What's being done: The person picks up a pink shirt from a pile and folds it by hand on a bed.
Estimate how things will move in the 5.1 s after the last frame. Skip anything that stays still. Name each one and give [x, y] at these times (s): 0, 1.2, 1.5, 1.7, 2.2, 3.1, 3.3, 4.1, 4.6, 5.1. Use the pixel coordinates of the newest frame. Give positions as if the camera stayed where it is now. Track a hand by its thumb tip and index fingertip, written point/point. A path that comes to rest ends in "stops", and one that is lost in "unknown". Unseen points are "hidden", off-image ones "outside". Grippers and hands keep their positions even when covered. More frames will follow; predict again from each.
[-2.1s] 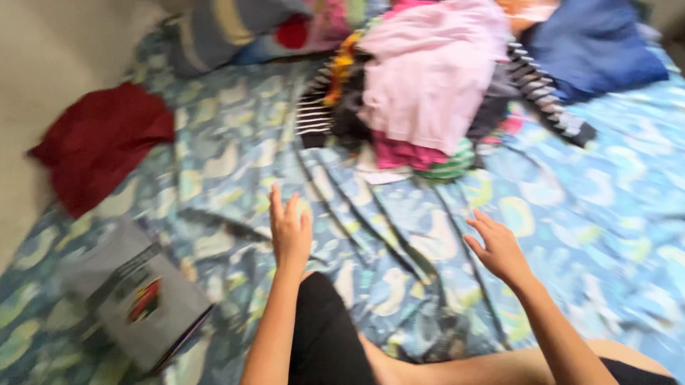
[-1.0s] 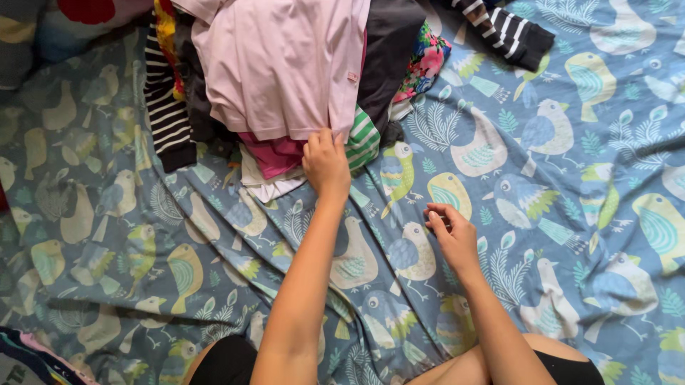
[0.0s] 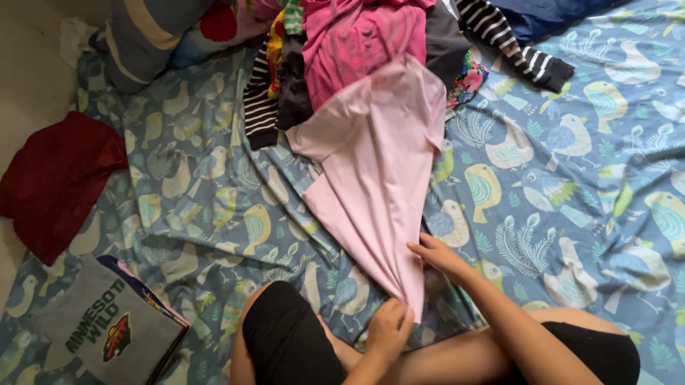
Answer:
light pink t-shirt: [377, 166] [381, 249] [422, 300] [412, 260] [395, 274] [397, 180] [396, 198] [400, 199] [398, 193] [379, 252]
left hand: [411, 312]/[407, 313] [422, 333]/[403, 303] [365, 293]/[356, 269] [329, 251]/[315, 239] [292, 308]/[300, 293] [291, 243]/[296, 231] [306, 280]/[311, 276] [286, 246]/[285, 251] [277, 248]/[281, 246] [244, 263]/[247, 260]
right hand: [409, 246]/[406, 241] [442, 366]/[432, 333] [510, 300]/[511, 285] [559, 225]/[558, 210] [585, 275]/[573, 259] [559, 220]/[559, 209] [546, 254]/[538, 244] [519, 229]/[536, 235] [567, 214]/[561, 209] [597, 227]/[584, 225]

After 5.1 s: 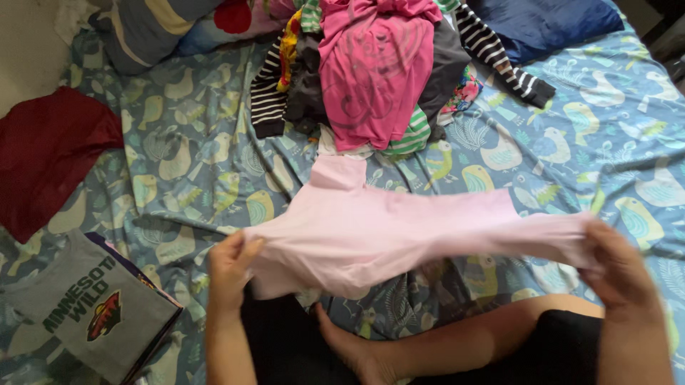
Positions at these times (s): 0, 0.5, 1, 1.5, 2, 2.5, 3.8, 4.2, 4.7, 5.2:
light pink t-shirt: [401, 230] [401, 130] [408, 127] [398, 164] [404, 175] [406, 201] [400, 205] [400, 205] [399, 198] [410, 219]
left hand: [260, 241]/[262, 239] [235, 84]/[235, 80] [270, 161]/[274, 158] [303, 224]/[303, 232] [310, 253]/[297, 258] [309, 286]/[298, 288] [339, 263]/[329, 233] [340, 295]/[342, 264] [314, 281]/[328, 270] [316, 310]/[327, 305]
right hand: [577, 221]/[566, 220] [592, 80]/[582, 75] [558, 177]/[550, 175] [499, 218]/[504, 220] [515, 240]/[529, 226] [526, 262]/[538, 249] [473, 244]/[476, 225] [435, 269]/[420, 251] [513, 251]/[511, 250] [536, 280]/[528, 279]

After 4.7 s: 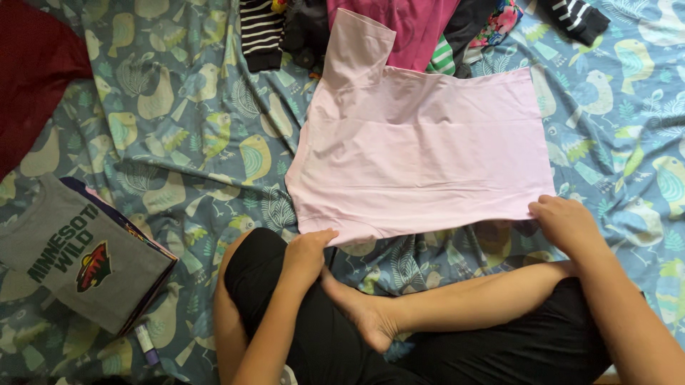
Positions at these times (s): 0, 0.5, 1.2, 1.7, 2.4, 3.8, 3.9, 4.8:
light pink t-shirt: [420, 152] [429, 176] [424, 143] [416, 143] [409, 164] [416, 154] stops
left hand: [320, 243]/[335, 231] [321, 272]/[334, 266] [293, 172]/[285, 167] [292, 174]/[292, 177] [277, 210]/[270, 200] [391, 204]/[382, 173] stops
right hand: [541, 216]/[538, 214] [558, 245]/[549, 243] [541, 160]/[558, 145] [532, 176]/[557, 160] [523, 218]/[540, 185] [493, 165]/[528, 153] [510, 166]/[550, 160] [416, 184]/[437, 159]

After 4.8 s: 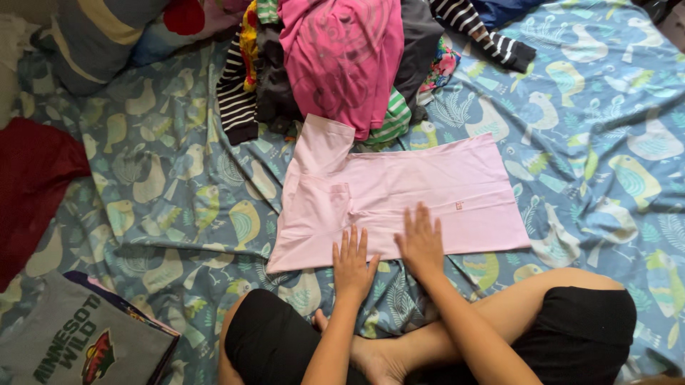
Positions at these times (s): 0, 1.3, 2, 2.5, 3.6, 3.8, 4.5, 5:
left hand: [378, 256]/[363, 228] [379, 258]/[365, 230] [384, 237]/[375, 207] [380, 256]/[365, 230] [381, 263]/[366, 234] stops
right hand: [398, 233]/[412, 206] [498, 207]/[531, 200] [446, 216]/[471, 199] [381, 242]/[389, 212] [374, 246]/[373, 219] [375, 252]/[372, 225] [395, 229]/[399, 203] [489, 211]/[517, 199]

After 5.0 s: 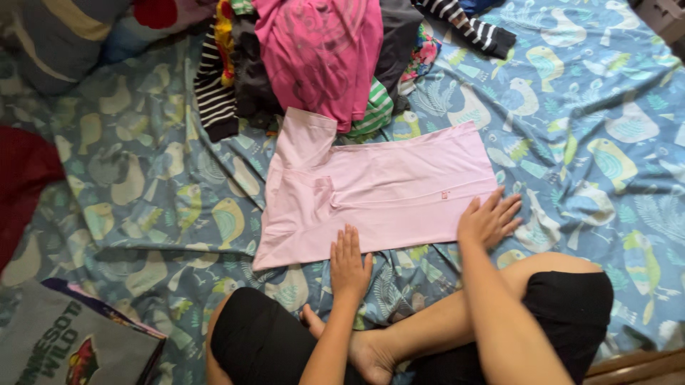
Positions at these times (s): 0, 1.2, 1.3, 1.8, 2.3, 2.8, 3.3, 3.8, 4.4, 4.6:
left hand: [370, 254]/[352, 228] [384, 244]/[360, 220] [407, 244]/[388, 216] [360, 237]/[348, 208] [353, 255]/[339, 232] [352, 254]/[338, 233] [351, 255]/[338, 233] [355, 256]/[340, 233] stops
right hand: [474, 198]/[501, 185] [420, 197]/[436, 174] [419, 198]/[435, 176] [415, 204]/[431, 181] [344, 229]/[345, 202] [349, 241]/[346, 216] [349, 242]/[344, 218] [364, 219]/[367, 193] [465, 196]/[490, 183] [403, 217]/[420, 195]

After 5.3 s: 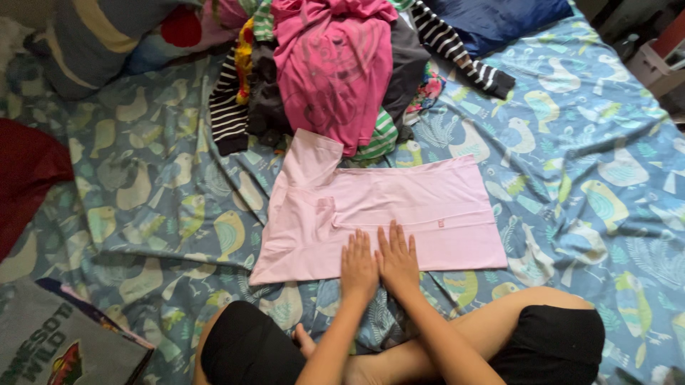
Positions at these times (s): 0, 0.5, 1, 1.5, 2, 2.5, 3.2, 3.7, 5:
left hand: [375, 255]/[362, 232] [355, 265]/[343, 239] [367, 276]/[352, 250] [369, 279]/[353, 253] [370, 280]/[352, 253] [243, 273]/[229, 263] [247, 279]/[242, 280] [248, 281]/[241, 282] [232, 287]/[235, 283]
right hand: [377, 252]/[382, 226] [368, 260]/[373, 232] [365, 255]/[368, 228] [472, 212]/[494, 200] [376, 251]/[387, 226] [409, 231]/[428, 211] [301, 212]/[301, 196] [280, 195]/[281, 188] [332, 281]/[331, 255]

